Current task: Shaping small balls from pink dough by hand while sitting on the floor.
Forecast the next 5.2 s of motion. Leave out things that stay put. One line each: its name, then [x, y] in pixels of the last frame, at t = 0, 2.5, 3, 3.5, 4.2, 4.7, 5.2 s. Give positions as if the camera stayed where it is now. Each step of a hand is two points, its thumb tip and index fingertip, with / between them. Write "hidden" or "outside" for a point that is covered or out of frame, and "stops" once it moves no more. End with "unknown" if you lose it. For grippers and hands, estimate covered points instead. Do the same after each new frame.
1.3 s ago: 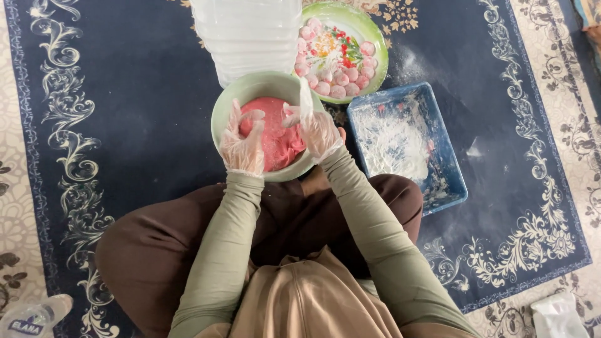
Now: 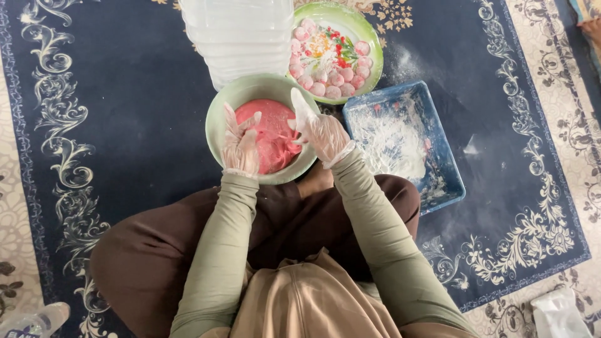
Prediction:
small piece of pink dough: [246, 139] [236, 133] [281, 136] [290, 130] [249, 139] [280, 142] [295, 126]
left hand: [255, 131]/[249, 109] [238, 121]/[198, 100] [296, 135]/[278, 109] [279, 132]/[244, 103] [265, 127]/[225, 100] [289, 142]/[254, 107] [273, 133]/[246, 108]
right hand: [295, 124]/[297, 104] [284, 120]/[267, 116] [337, 123]/[319, 127] [300, 95]/[300, 94] [333, 114]/[292, 99] [328, 118]/[303, 98] [312, 106]/[325, 82]

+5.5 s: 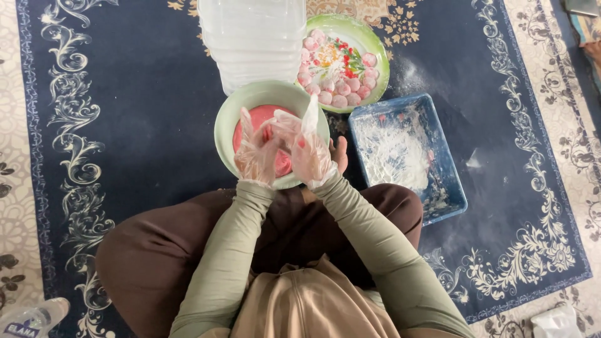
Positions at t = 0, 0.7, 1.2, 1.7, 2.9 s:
small piece of pink dough: [269, 137] [297, 150] [301, 138] [279, 135] [269, 144]
left hand: [283, 139]/[255, 111] [301, 147]/[270, 118] [286, 146]/[263, 114] [271, 140]/[243, 114] [278, 137]/[243, 109]
right hand: [338, 130]/[302, 122] [306, 106]/[301, 100] [315, 104]/[332, 87] [316, 132]/[313, 100] [327, 122]/[303, 108]

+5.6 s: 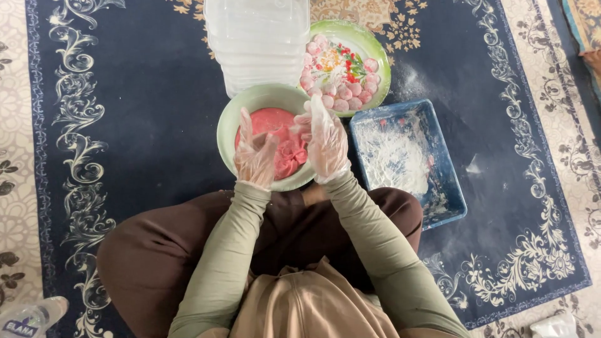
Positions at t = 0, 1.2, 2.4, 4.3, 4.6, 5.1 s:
small piece of pink dough: [265, 144] [284, 145] [290, 145] [288, 148] [289, 144] [294, 146]
left hand: [277, 134]/[243, 108] [288, 143]/[257, 113] [294, 144]/[269, 116] [276, 138]/[278, 135] [291, 157]/[290, 134] [287, 163]/[288, 131]
right hand: [309, 111]/[303, 101] [306, 121]/[303, 106] [335, 125]/[302, 107] [337, 129]/[309, 117] [313, 112]/[303, 101] [298, 126]/[290, 109]

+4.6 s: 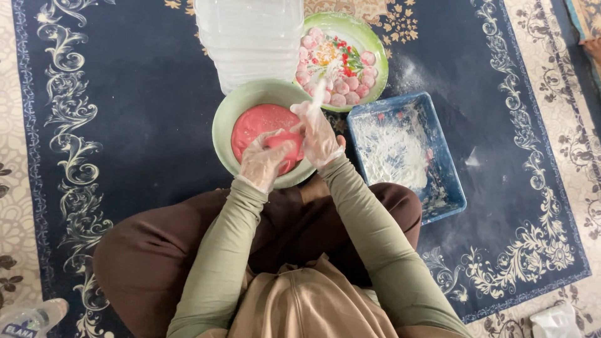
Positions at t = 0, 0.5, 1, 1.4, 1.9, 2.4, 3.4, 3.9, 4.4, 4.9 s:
small piece of pink dough: [285, 144] [291, 146] [285, 149] [259, 141] [265, 128] [263, 130] [277, 132] [263, 139] [265, 127] [259, 140]
left hand: [288, 157]/[286, 133] [284, 162]/[285, 131] [304, 151]/[294, 133] [272, 132]/[269, 129] [265, 133]/[262, 114] [245, 119]/[253, 113] [267, 131]/[265, 115] [259, 122]/[261, 125] [259, 131]/[259, 116] [258, 128]/[248, 135]
right hand: [309, 111]/[299, 99] [295, 125]/[286, 109] [325, 126]/[297, 116] [336, 124]/[290, 93] [337, 125]/[301, 110] [331, 123]/[312, 132] [338, 130]/[305, 101] [348, 135]/[298, 103] [338, 133]/[301, 116] [341, 137]/[292, 112]

